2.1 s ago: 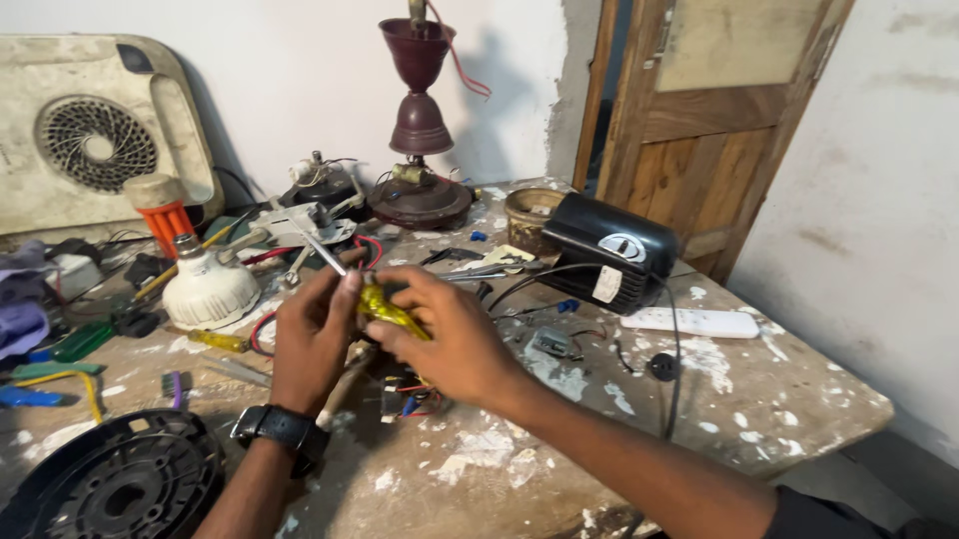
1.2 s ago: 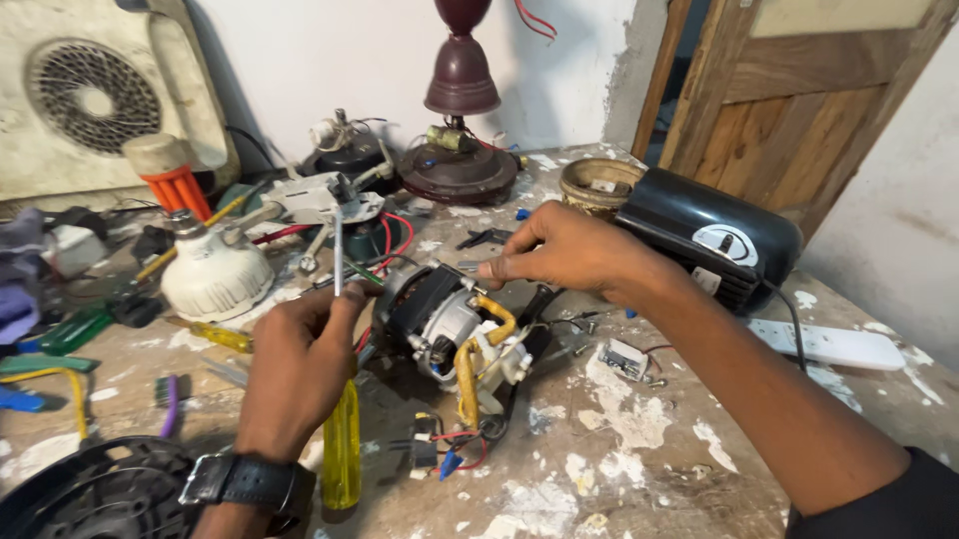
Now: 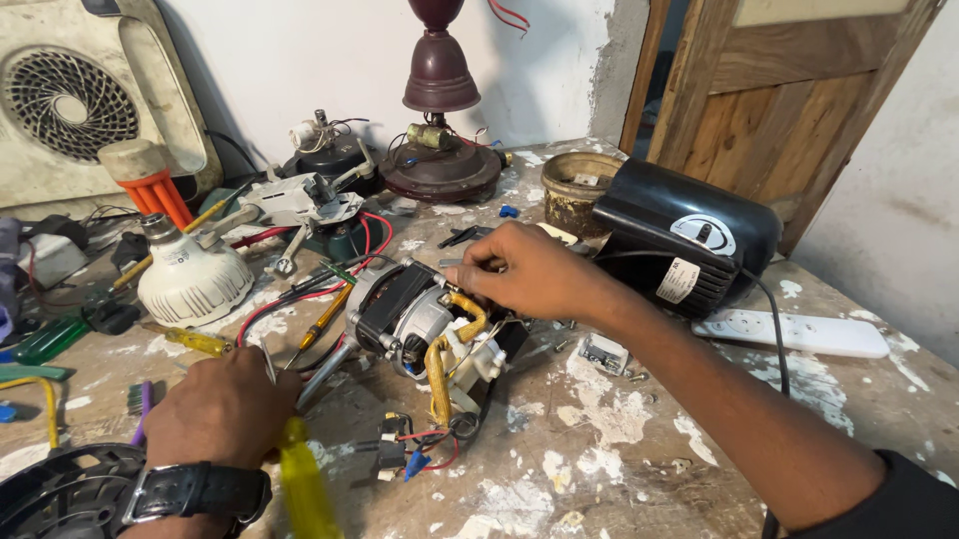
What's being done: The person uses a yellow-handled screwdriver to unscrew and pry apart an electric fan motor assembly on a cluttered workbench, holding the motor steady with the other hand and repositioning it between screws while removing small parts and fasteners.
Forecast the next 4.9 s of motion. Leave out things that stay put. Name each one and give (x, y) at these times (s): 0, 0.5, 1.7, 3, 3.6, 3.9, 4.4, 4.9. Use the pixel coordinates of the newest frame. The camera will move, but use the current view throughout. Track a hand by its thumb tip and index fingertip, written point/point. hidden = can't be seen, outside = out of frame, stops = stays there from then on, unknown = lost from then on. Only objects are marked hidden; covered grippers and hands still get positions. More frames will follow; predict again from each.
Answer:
yellow-handled screwdriver: (292, 434) (333, 485) stops
electric fan motor assembly: (429, 329) (429, 329) (460, 339) (457, 338) (448, 331) stops
left hand: (297, 377)/(259, 388) (381, 285)/(395, 256) (455, 295)/(472, 275) (444, 300)/(479, 288) (409, 294)/(372, 240) (405, 296)/(378, 243) (408, 297)/(384, 247) (410, 299)/(384, 248)
right hand: (449, 278)/(471, 292) (466, 277)/(478, 297) (498, 297)/(481, 295) (502, 303)/(492, 312) (510, 286)/(484, 294) (492, 291)/(474, 292) (497, 277)/(464, 275) (468, 293)/(474, 296)

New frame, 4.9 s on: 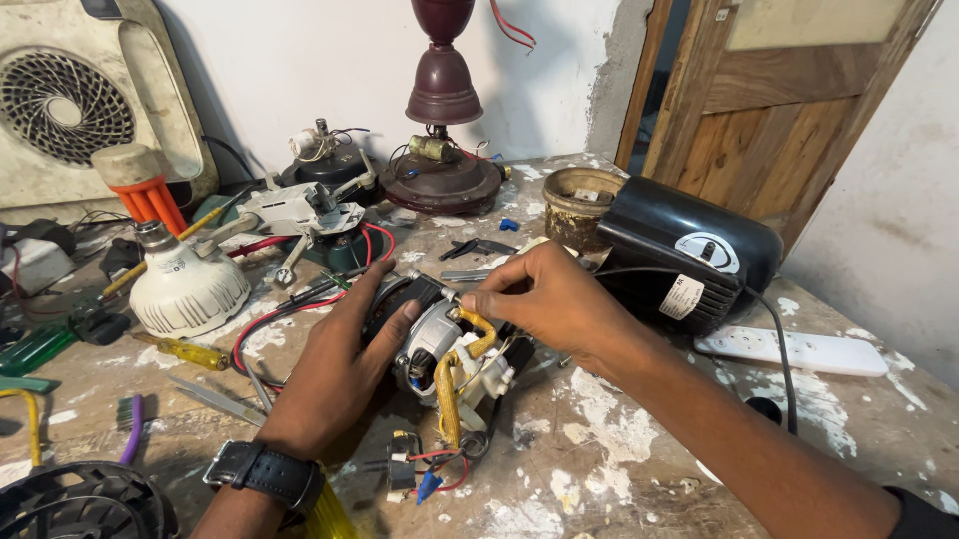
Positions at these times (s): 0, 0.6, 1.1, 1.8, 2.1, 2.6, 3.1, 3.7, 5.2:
right hand: (467, 309)/(472, 312) (471, 307)/(477, 313) (470, 309)/(477, 311) (474, 308)/(483, 312) (483, 304)/(468, 308) (488, 319)/(471, 312) (486, 304)/(478, 302) (469, 303)/(474, 300) (475, 309)/(469, 309)

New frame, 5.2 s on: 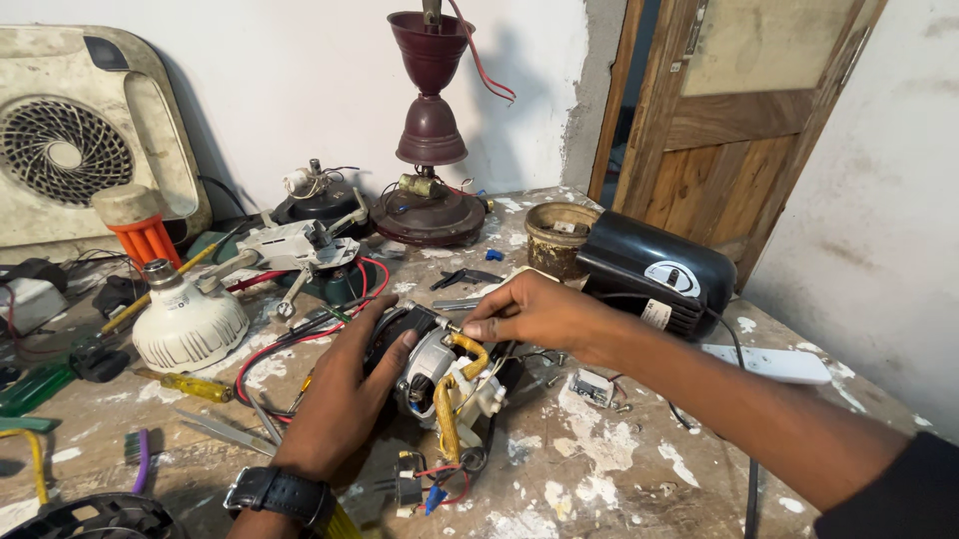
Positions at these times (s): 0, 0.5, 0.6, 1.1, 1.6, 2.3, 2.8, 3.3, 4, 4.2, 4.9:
left hand: (410, 341)/(389, 300) (413, 340)/(390, 295) (411, 341)/(391, 300) (412, 338)/(397, 304) (417, 339)/(402, 307) (411, 336)/(411, 295) (438, 354)/(447, 332) stops
right hand: (467, 335)/(461, 335) (471, 343)/(469, 333) (471, 346)/(469, 331) (488, 386)/(475, 301) (497, 374)/(506, 267) (496, 337)/(480, 295) (496, 345)/(484, 330) (471, 328)/(468, 331) (462, 299)/(475, 320) (470, 273)/(475, 324) (463, 326)/(474, 341)

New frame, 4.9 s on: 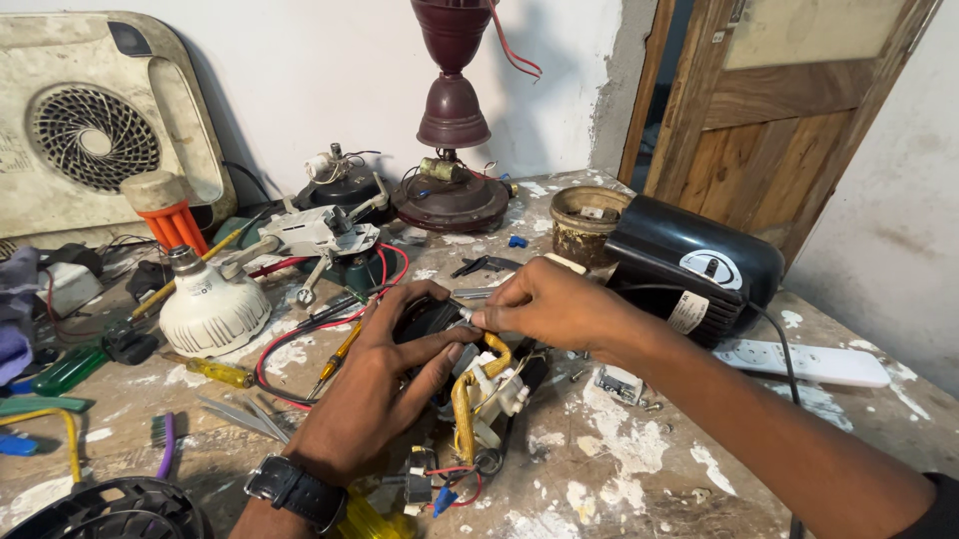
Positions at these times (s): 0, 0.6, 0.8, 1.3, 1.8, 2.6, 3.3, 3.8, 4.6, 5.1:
right hand: (479, 321)/(492, 336) (484, 330)/(492, 332) (484, 326)/(484, 329) (486, 326)/(482, 327) (476, 324)/(477, 322) (484, 322)/(483, 319) (484, 315)/(479, 321) (488, 326)/(484, 323) (497, 331)/(489, 317) (487, 332)/(485, 321)

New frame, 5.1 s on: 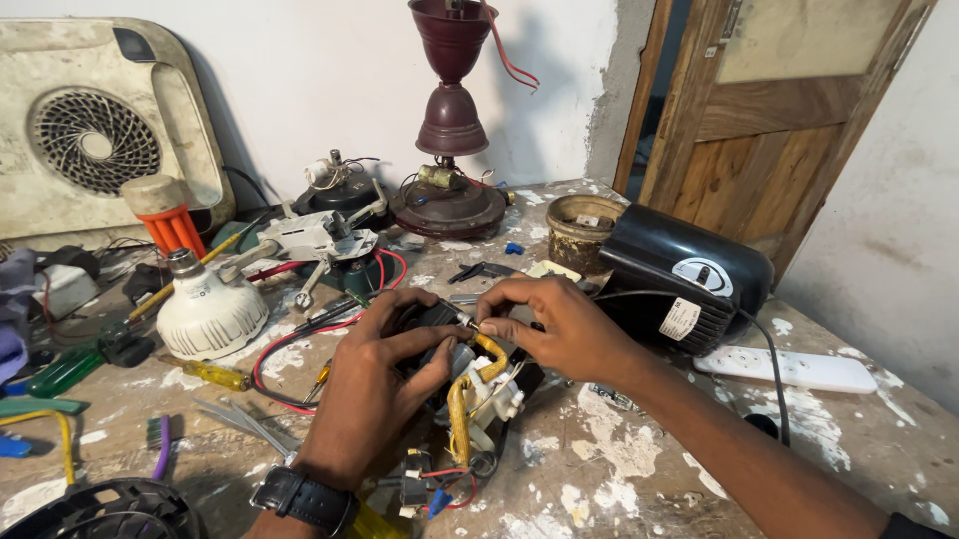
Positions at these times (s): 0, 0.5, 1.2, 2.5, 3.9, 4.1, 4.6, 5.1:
yellow-handled screwdriver: (372, 523) (372, 523) hidden (619, 293) (620, 302) (621, 302) (623, 301) (640, 355)
left hand: (447, 352)/(454, 329) (445, 352)/(452, 329) (243, 263)/(257, 299) (457, 368)/(451, 310) (455, 368)/(445, 304) stops
right hand: (482, 335)/(480, 324) (485, 330)/(485, 317) outside/(334, 500) (670, 227)/(676, 232) (662, 256)/(675, 247) (666, 253)/(679, 244) (642, 256)/(658, 250) (651, 353)/(673, 336)

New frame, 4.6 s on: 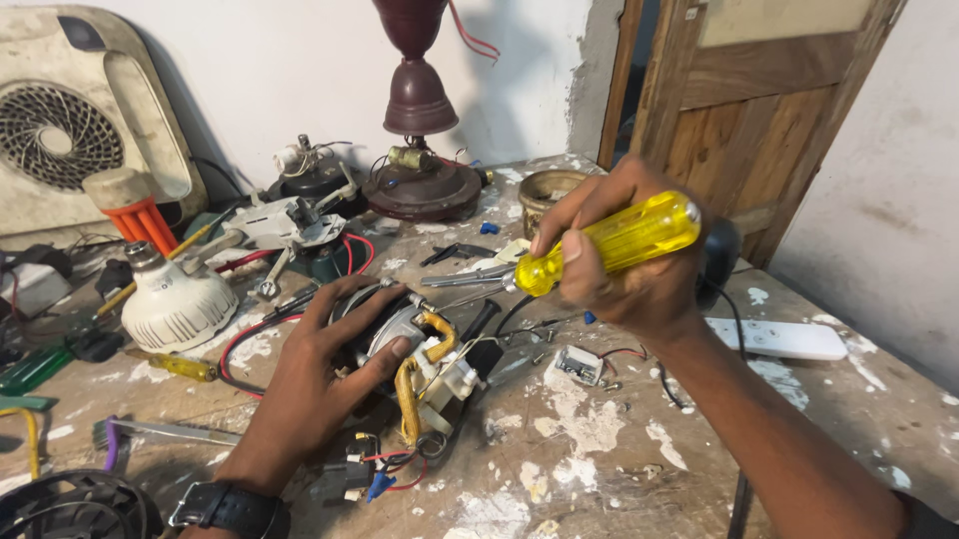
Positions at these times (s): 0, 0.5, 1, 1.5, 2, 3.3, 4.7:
yellow-handled screwdriver: (542, 274) (556, 326) (562, 363) (563, 364) (567, 363) (546, 390) (553, 383)
right hand: (570, 228)/(589, 221) (582, 327)/(604, 309) (590, 369)/(618, 356) (592, 372)/(619, 357) (593, 368)/(620, 357) (553, 448)/(529, 411) (600, 404)/(552, 371)

